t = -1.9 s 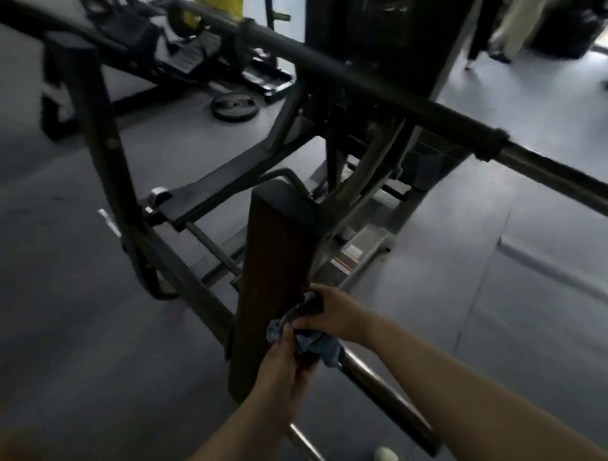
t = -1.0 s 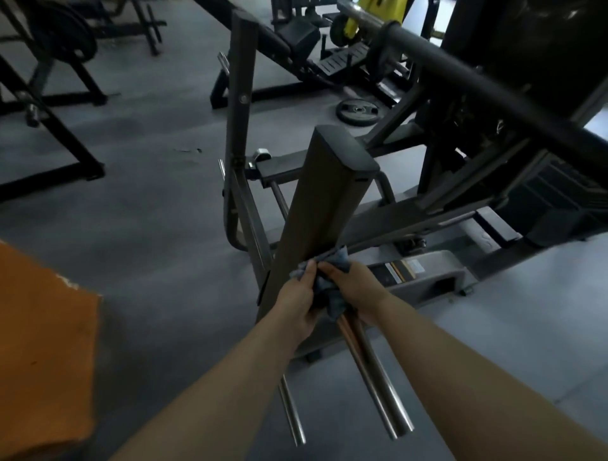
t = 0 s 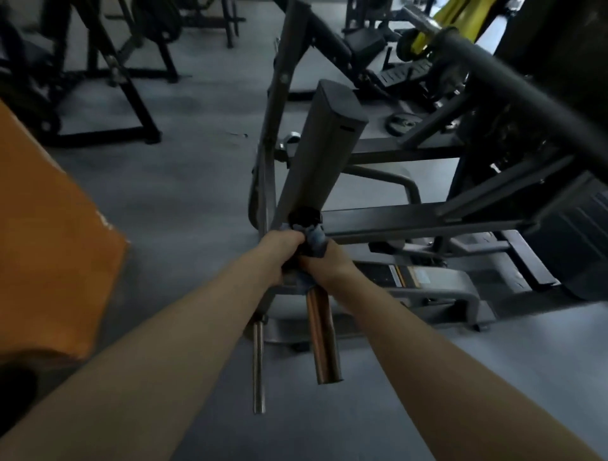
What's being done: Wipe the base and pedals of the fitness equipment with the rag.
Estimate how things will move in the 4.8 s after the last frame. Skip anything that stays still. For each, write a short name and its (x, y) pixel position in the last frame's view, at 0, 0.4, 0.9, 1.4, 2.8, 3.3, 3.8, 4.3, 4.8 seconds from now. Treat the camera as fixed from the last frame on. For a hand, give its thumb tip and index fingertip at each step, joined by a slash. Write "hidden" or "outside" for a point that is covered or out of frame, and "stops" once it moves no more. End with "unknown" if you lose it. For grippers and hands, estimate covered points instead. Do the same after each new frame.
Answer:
blue patterned rag: (306, 250) (302, 257) (303, 259) (308, 293) (254, 369) (259, 356) (257, 334) (253, 320) (261, 318)
left hand: (302, 237)/(299, 237) (305, 236)/(306, 237) (309, 239)/(313, 246) (318, 274)/(320, 279) (229, 356)/(232, 352) (252, 353)/(253, 348) (253, 328)/(254, 330) (231, 313)/(232, 314) (256, 310)/(255, 316)
right hand: (292, 262)/(294, 252) (291, 264)/(286, 261) (293, 259)/(289, 263) (299, 300)/(297, 297) (265, 373)/(273, 367) (257, 355)/(260, 357) (254, 329)/(258, 336) (264, 312)/(273, 310) (258, 315)/(260, 321)

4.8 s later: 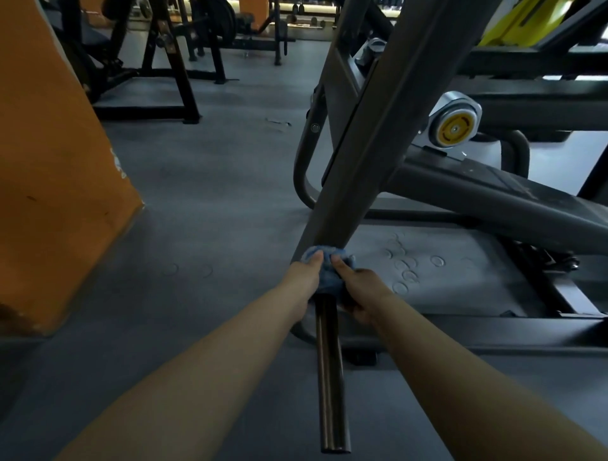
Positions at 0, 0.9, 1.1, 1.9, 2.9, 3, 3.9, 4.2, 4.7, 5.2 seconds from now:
blue patterned rag: (329, 269) (327, 304) (335, 315) (328, 293) (342, 429) (341, 430) (326, 450) (318, 455) outside outside
left hand: (324, 249)/(316, 271) (322, 286)/(337, 318) (333, 294)/(324, 310) (316, 290)/(320, 292) (347, 444)/(343, 440) (353, 459)/(340, 432) (311, 443)/(312, 434) (304, 449)/(301, 421) outside outside
right hand: (327, 257)/(325, 276) (322, 283)/(315, 312) (320, 290)/(324, 310) (321, 278)/(325, 290) (334, 411)/(332, 402) (335, 412)/(329, 403) (328, 435)/(328, 437) outside/(324, 450) outside/(330, 455) outside

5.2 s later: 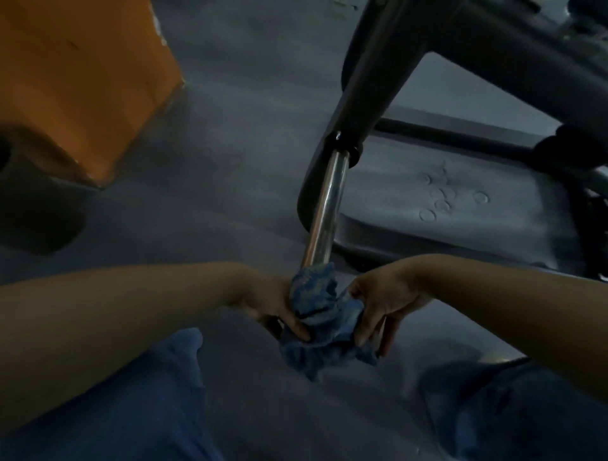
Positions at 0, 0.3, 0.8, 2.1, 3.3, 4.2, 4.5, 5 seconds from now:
blue patterned rag: (323, 321) (335, 314) (362, 351) (352, 240) (318, 212) (331, 225) (344, 239) (324, 214)
left hand: (305, 336)/(320, 326) (332, 342)/(333, 328) (355, 360)/(353, 346) (360, 265)/(327, 238) (289, 193)/(300, 187) (312, 228)/(316, 229) (347, 233)/(332, 243) (353, 209)/(322, 209)
right hand: (360, 341)/(341, 336) (371, 325)/(354, 322) (384, 343)/(366, 336) (367, 214)/(371, 215) (326, 198)/(324, 188) (326, 228)/(324, 200) (348, 224)/(340, 217) (332, 184)/(307, 173)

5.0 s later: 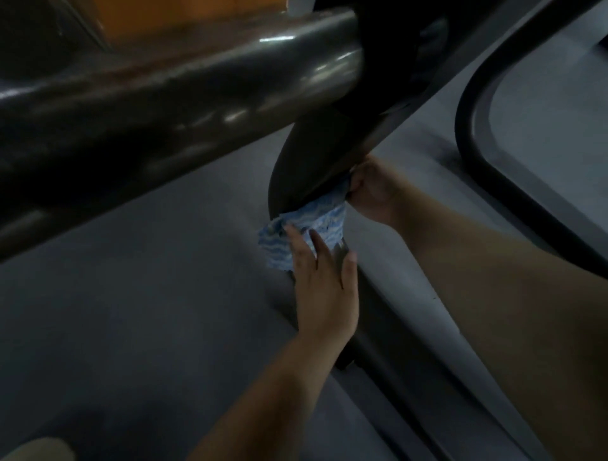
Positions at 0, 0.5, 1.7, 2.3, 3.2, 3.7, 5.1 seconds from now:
blue patterned rag: (308, 228) (327, 273) (372, 350) (415, 397) outside (390, 359) outside
left hand: (353, 249)/(313, 219) (348, 311)/(321, 271) (358, 324)/(334, 320) (382, 349)/(381, 359) (466, 445)/(436, 441) (396, 380)/(367, 344) outside/(465, 459)
right hand: (351, 191)/(325, 151) (336, 248)/(333, 249) (367, 361)/(396, 324) (398, 404)/(425, 350) outside/(508, 444) (396, 357)/(408, 314) outside

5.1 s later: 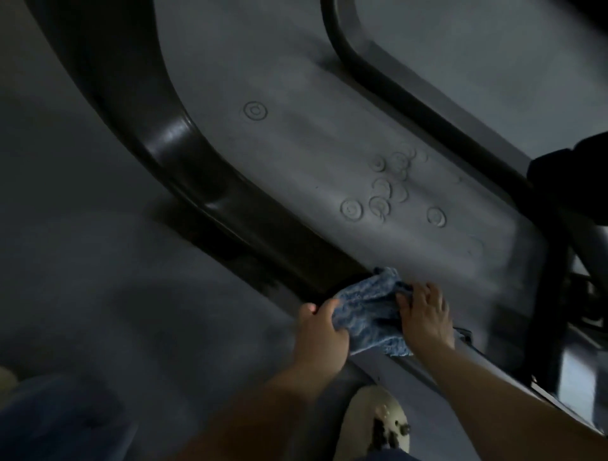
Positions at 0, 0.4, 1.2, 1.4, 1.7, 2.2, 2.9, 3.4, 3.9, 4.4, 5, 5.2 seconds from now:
blue patterned rag: (371, 314) (367, 290) (416, 345) (406, 329) (470, 387) (505, 420) (521, 437) (554, 458) (530, 423) (528, 405) (397, 315) (356, 281)
left hand: (339, 326)/(336, 293) (327, 304)/(330, 263) (348, 334)/(357, 297) (375, 351)/(378, 310) (403, 384)/(414, 339) (416, 397)/(425, 353) (424, 384)/(434, 349) (435, 387)/(456, 359) (433, 364)/(443, 343) (410, 352)/(424, 324) (363, 314)/(375, 281) (338, 286)/(348, 239)
right hand: (402, 292)/(412, 284) (324, 282)/(338, 248) (374, 331)/(402, 298) (366, 314)/(381, 280) (444, 387)/(452, 343) (466, 408)/(497, 379) (503, 435)/(518, 392) (523, 456)/(565, 420) (511, 396)/(534, 379) (512, 374)/(536, 368) (390, 284)/(393, 285) (330, 263)/(334, 240)

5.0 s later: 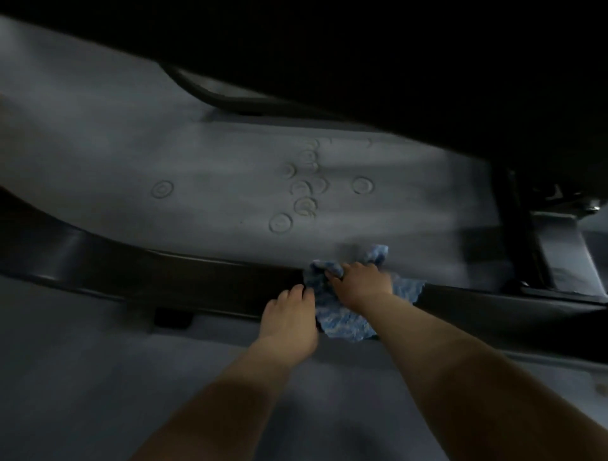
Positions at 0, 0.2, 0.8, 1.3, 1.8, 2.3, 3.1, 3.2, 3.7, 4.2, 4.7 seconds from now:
blue patterned rag: (355, 295) (299, 286) (296, 291) (218, 285) (238, 296) (376, 307) (457, 319) (443, 306) (333, 291) outside hidden
left hand: (310, 314)/(310, 278) (272, 302)/(260, 257) (322, 316)/(316, 278) (254, 271)/(210, 248) (285, 287)/(242, 271) (412, 336)/(405, 285) (458, 354)/(467, 304) (450, 342)/(450, 290) (371, 357)/(334, 237) outside unknown
right hand: (330, 272)/(342, 270) (264, 285)/(264, 262) (323, 307)/(334, 272) (328, 316)/(337, 279) (353, 329)/(357, 292) (439, 352)/(439, 311) (466, 342)/(463, 356) (456, 325)/(447, 332) (313, 270)/(292, 289) outside unknown

